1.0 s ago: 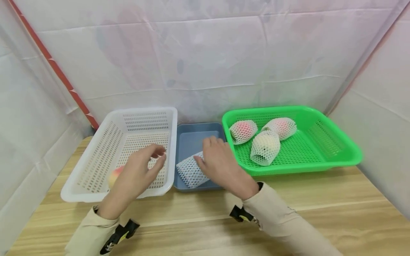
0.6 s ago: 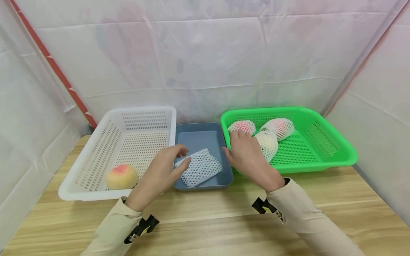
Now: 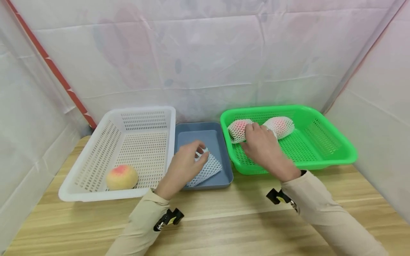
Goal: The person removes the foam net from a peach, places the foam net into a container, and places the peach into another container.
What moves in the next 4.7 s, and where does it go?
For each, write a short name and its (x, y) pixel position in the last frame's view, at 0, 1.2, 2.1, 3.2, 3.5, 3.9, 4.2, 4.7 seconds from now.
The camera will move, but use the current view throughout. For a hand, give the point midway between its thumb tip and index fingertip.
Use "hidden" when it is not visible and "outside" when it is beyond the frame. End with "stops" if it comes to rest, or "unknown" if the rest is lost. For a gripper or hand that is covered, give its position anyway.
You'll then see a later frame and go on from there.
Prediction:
pale yellow peach with pink blush: hidden (263, 147) (262, 149) (257, 145) (255, 144) (255, 145) (247, 162) (225, 203)
white foam net sleeve: hidden (262, 149) (260, 150) (254, 146) (252, 145) (251, 146) (242, 164) (219, 206)
left hand: (213, 152) (241, 157) (240, 158) (240, 158) (236, 160) (225, 162) (214, 175) (196, 195)
right hand: (254, 141) (274, 140) (274, 147) (267, 144) (265, 142) (264, 145) (254, 164) (231, 206)

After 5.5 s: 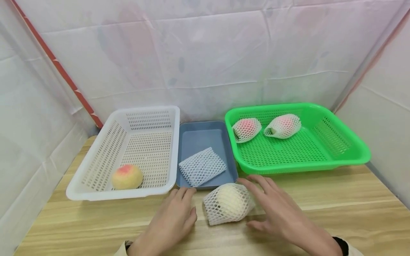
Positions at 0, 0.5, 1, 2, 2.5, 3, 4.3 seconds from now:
pale yellow peach with pink blush: (232, 201) (232, 201) (232, 205) (220, 168) (212, 167) (205, 171) (202, 170)
white foam net sleeve: (227, 204) (227, 204) (227, 205) (218, 170) (216, 170) (213, 174) (215, 175)
left hand: (200, 202) (201, 207) (215, 207) (214, 174) (212, 167) (211, 174) (207, 171)
right hand: (249, 203) (243, 206) (241, 209) (231, 171) (230, 174) (228, 176) (231, 178)

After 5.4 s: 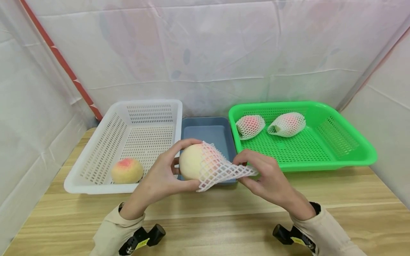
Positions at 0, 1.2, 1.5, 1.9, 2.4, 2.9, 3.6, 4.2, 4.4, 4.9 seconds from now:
pale yellow peach with pink blush: (199, 163) (193, 162) (190, 160) (175, 151) (172, 150) (171, 151) (172, 153) (169, 154) (169, 154) (156, 155)
white foam net sleeve: (219, 169) (214, 163) (210, 161) (210, 161) (214, 158) (207, 158) (208, 160) (206, 159) (206, 159) (211, 158)
left hand: (207, 164) (204, 162) (200, 160) (183, 151) (180, 149) (180, 150) (181, 151) (178, 153) (178, 153) (167, 154)
right hand: (242, 173) (242, 171) (241, 170) (239, 170) (241, 170) (229, 168) (220, 171) (210, 180) (210, 179) (212, 174)

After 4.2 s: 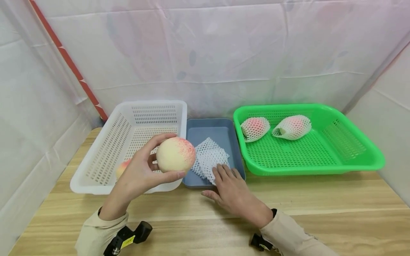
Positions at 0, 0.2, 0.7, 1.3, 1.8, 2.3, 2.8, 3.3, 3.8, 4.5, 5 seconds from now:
pale yellow peach with pink blush: (176, 156) (175, 156) (162, 157) (152, 157) (149, 163) (157, 169) stops
left hand: (185, 155) (184, 155) (172, 156) (161, 156) (159, 165) (167, 171) (168, 173) (169, 174) (168, 164) (159, 159) (163, 155)
right hand: (215, 182) (215, 181) (217, 176) (212, 171) (185, 169) (186, 167) (188, 167) (188, 167) (188, 167) (188, 168) (190, 165)

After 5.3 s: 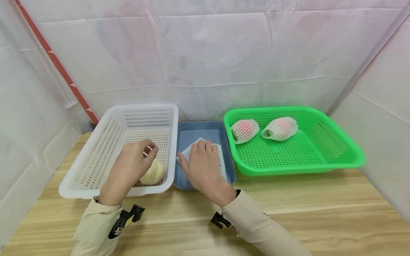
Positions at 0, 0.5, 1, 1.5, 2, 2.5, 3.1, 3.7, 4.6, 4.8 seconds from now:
pink and yellow peach: (283, 128) (283, 128) (283, 128) (283, 130) (283, 131) (284, 132) (281, 134) (293, 135) (292, 129) (289, 136)
white foam net sleeve: (280, 129) (280, 129) (280, 129) (277, 132) (279, 133) (280, 133) (278, 134) (293, 136) (288, 129) (284, 134)
left hand: (160, 151) (182, 145) (216, 151) (235, 154) (241, 160) (243, 162) (243, 162) (243, 162) (244, 161) (240, 164)
right hand: (194, 156) (222, 130) (264, 111) (284, 123) unknown

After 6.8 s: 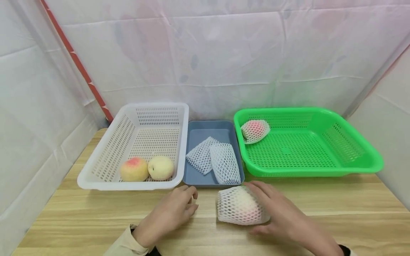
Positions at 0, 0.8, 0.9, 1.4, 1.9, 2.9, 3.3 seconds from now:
pink and yellow peach: (245, 205) (234, 189) (233, 189) (233, 190) (233, 189) (228, 191) (223, 188)
white foam net sleeve: (242, 206) (230, 191) (229, 192) (229, 192) (228, 191) (225, 194) (224, 191)
left hand: (203, 207) (221, 192) (222, 193) (220, 191) (227, 192) (227, 194) (224, 191)
right hand: (253, 208) (243, 192) (241, 192) (238, 190) (238, 189) (236, 192) (238, 189)

